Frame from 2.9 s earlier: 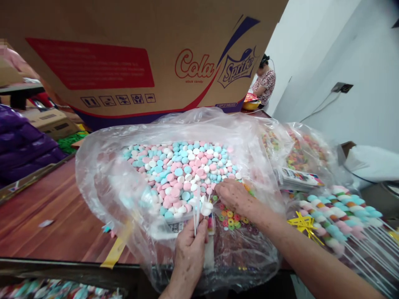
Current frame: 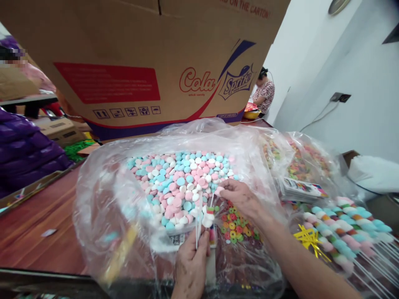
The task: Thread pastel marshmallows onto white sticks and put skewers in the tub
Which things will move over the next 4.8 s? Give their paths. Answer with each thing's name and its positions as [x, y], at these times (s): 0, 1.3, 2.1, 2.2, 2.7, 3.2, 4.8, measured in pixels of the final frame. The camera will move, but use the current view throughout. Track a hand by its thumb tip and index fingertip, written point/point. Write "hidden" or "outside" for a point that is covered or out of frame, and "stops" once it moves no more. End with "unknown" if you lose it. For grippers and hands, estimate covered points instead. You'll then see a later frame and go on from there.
bunch of white sticks: hidden [202, 227] [193, 230] [191, 231] [187, 230] [199, 233] hidden
pink and white marshmallow skewer: hidden [210, 220] [203, 219] [202, 219] [197, 219] [208, 221] hidden
pink marshmallow: [218, 191] [213, 198] [203, 203] [202, 204] [197, 203] [211, 205] hidden
right hand: [218, 192]/[217, 191] [218, 199]/[209, 194] [222, 198]/[217, 196] [219, 205]/[216, 209] [212, 211]/[208, 211] [221, 196]/[219, 193] [221, 185]/[215, 184]

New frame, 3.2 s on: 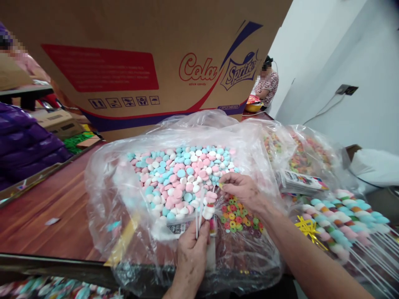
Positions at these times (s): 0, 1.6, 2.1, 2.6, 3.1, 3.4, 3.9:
bunch of white sticks: [199, 223] hidden [191, 219] [197, 219] [205, 218] [205, 218] [201, 217]
pink marshmallow: [211, 197] hidden [203, 195] [209, 197] [216, 200] [215, 200] [213, 202]
yellow gummy ring: [221, 184] hidden [205, 188] [211, 190] [219, 193] [218, 193] [215, 197]
pale pink and white marshmallow: hidden hidden [222, 184] [214, 193] [222, 184] [221, 184] [217, 192]
right hand: [222, 188]/[219, 185] [221, 177]/[215, 176] [223, 187]/[220, 188] [222, 196]/[215, 196] [223, 184]/[224, 180] [223, 184]/[221, 182] [222, 194]/[213, 190]

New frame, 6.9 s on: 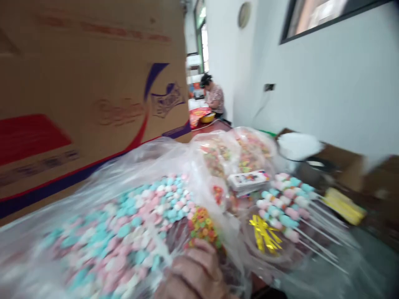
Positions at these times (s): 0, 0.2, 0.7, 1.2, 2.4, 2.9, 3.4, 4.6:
bunch of white sticks: hidden hidden hidden [149, 260] outside [140, 261] [148, 281] [134, 296]
right hand: [179, 296]/[162, 295] [253, 230]/[248, 213] [310, 198]/[306, 192] [234, 240]/[224, 229] [179, 228]/[172, 230] outside/[143, 259] [188, 225]/[186, 205] [182, 236]/[176, 231]

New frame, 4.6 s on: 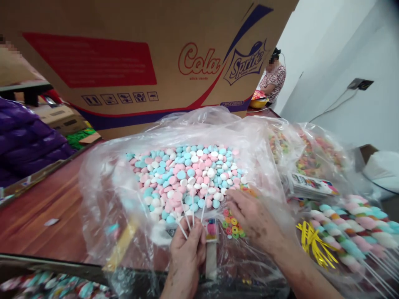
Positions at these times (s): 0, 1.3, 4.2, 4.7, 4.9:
bunch of white sticks: [190, 224] [196, 226] [198, 226] [206, 226] [207, 226]
left hand: [204, 220]/[199, 232] [205, 224]/[207, 227] [209, 224]/[210, 227] [213, 227]/[215, 235] [214, 227]/[217, 237]
right hand: [235, 200]/[228, 193] [231, 191]/[221, 188] [223, 199]/[222, 193] [229, 195]/[230, 187] [228, 196]/[230, 187]

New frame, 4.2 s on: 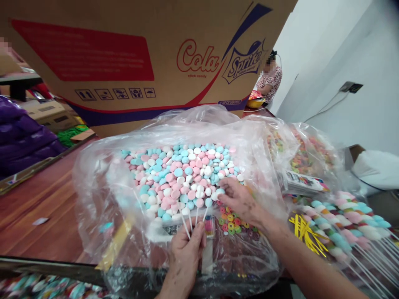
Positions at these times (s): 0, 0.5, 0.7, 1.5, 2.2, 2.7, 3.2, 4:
bunch of white sticks: [193, 223] [202, 223] [202, 222] [201, 219] [202, 220] [202, 221] [201, 221] [191, 225]
blue and white marshmallow: [219, 194] [225, 188] [225, 189] [223, 189] [226, 188] [223, 191] [221, 192] [202, 214]
left hand: [204, 220]/[205, 223] [208, 223]/[211, 231] [209, 223]/[212, 233] [208, 225]/[210, 227] [208, 224]/[211, 225] [209, 224]/[212, 225] [209, 225]/[211, 225] [204, 222]/[203, 222]
right hand: [219, 196]/[217, 190] [224, 191]/[225, 184] [224, 193]/[225, 184] [226, 192]/[222, 183] [227, 188]/[226, 180] [225, 196]/[220, 185] [224, 198]/[218, 186] [213, 219]/[198, 205]

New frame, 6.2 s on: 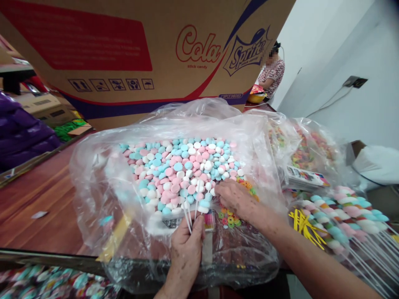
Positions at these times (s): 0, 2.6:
right hand: [223, 196]/[219, 199] [227, 207]/[224, 210]

